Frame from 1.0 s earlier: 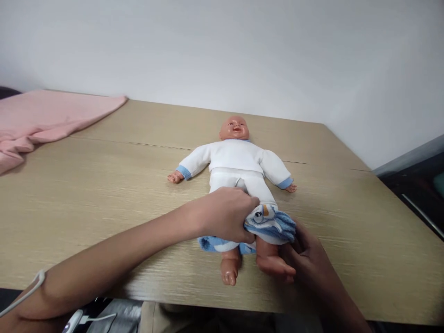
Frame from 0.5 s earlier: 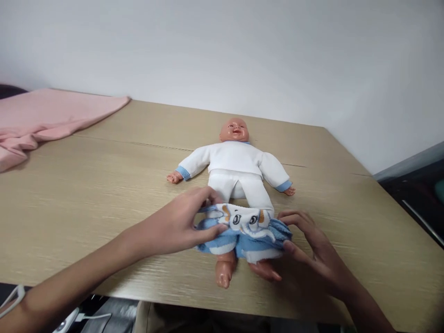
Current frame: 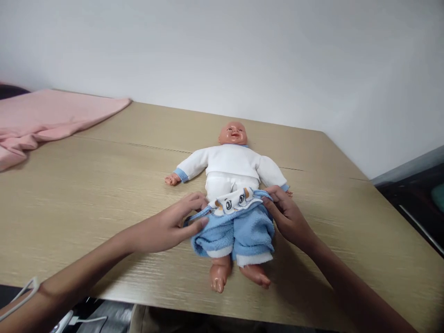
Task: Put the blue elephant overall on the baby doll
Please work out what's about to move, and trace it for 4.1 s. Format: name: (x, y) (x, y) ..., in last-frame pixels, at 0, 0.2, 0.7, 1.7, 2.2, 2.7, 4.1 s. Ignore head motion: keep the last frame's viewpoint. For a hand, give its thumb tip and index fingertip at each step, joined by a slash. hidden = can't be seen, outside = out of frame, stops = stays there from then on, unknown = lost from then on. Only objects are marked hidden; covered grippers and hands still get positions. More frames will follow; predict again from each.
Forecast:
blue elephant overall: (233, 227) (233, 221) (233, 216) (235, 199) (232, 203) (229, 196) (227, 200)
left hand: (210, 219)/(213, 217) (206, 197)/(205, 207) (209, 194)/(209, 194) (215, 173)/(213, 176) (211, 170)/(207, 172) (222, 154)/(213, 160) (223, 151)/(213, 156)
right hand: (260, 196)/(260, 200) (257, 202)/(257, 202) (256, 187)/(258, 191) (254, 181)/(256, 185) (259, 179)/(252, 173) (249, 166)/(252, 166) (239, 171)/(234, 163)

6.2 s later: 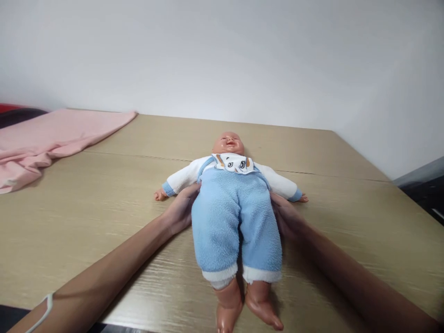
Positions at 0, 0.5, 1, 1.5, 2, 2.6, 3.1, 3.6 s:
blue elephant overall: (237, 211) (234, 209) (237, 211) (241, 213) (242, 218) (238, 217) (238, 219) (233, 219)
left hand: (209, 185)/(207, 189) (206, 175)/(211, 179) (204, 173)/(212, 179) (204, 173)/(206, 172) (202, 175)/(204, 182) (197, 177)/(196, 179) (202, 184)/(201, 182) (186, 187)/(186, 183)

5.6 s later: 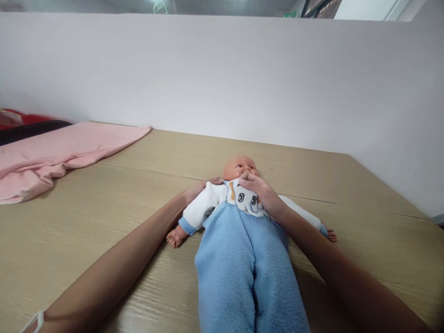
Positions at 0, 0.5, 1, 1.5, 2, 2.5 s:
right hand: (237, 180)/(242, 183) (236, 183)/(244, 184) (246, 182)/(255, 192) (291, 227)/(289, 215) (317, 232)/(317, 216) (305, 211)/(312, 194)

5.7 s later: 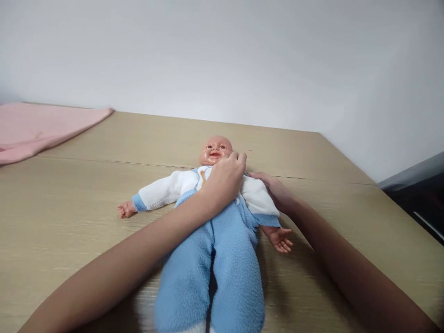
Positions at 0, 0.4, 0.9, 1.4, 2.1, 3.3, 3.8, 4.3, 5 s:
blue elephant overall: (214, 245) (214, 246) (214, 247) (221, 236) (222, 232) (223, 232) (217, 232) stops
baby doll: (215, 217) (215, 218) (219, 222) (219, 222) (219, 222) (219, 222) (217, 212) (216, 208) (216, 215)
left hand: (233, 166)/(240, 166) (229, 168)/(239, 165) (237, 179)/(236, 175) (177, 210)/(181, 206) (182, 196)/(182, 197) outside/(189, 315) unknown
right hand: (247, 174)/(245, 182) (276, 211)/(249, 194) (251, 213)/(249, 210) (256, 196)/(246, 194) (252, 195)/(258, 192) (249, 201)/(249, 199) (251, 201)/(253, 200) (283, 206)/(284, 185) (290, 214)/(288, 193)

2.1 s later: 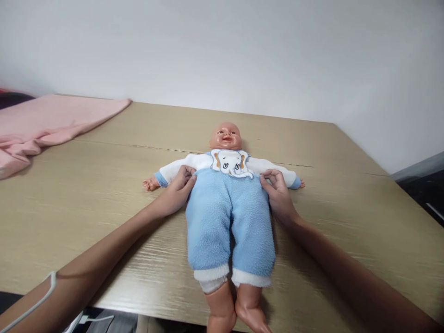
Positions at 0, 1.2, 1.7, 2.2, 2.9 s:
left hand: (196, 175)/(195, 177) (195, 314)/(202, 264) unknown
right hand: (259, 176)/(265, 175) (256, 182)/(256, 181) (258, 182)/(259, 182) (287, 190)/(290, 170) (292, 190)/(292, 173)

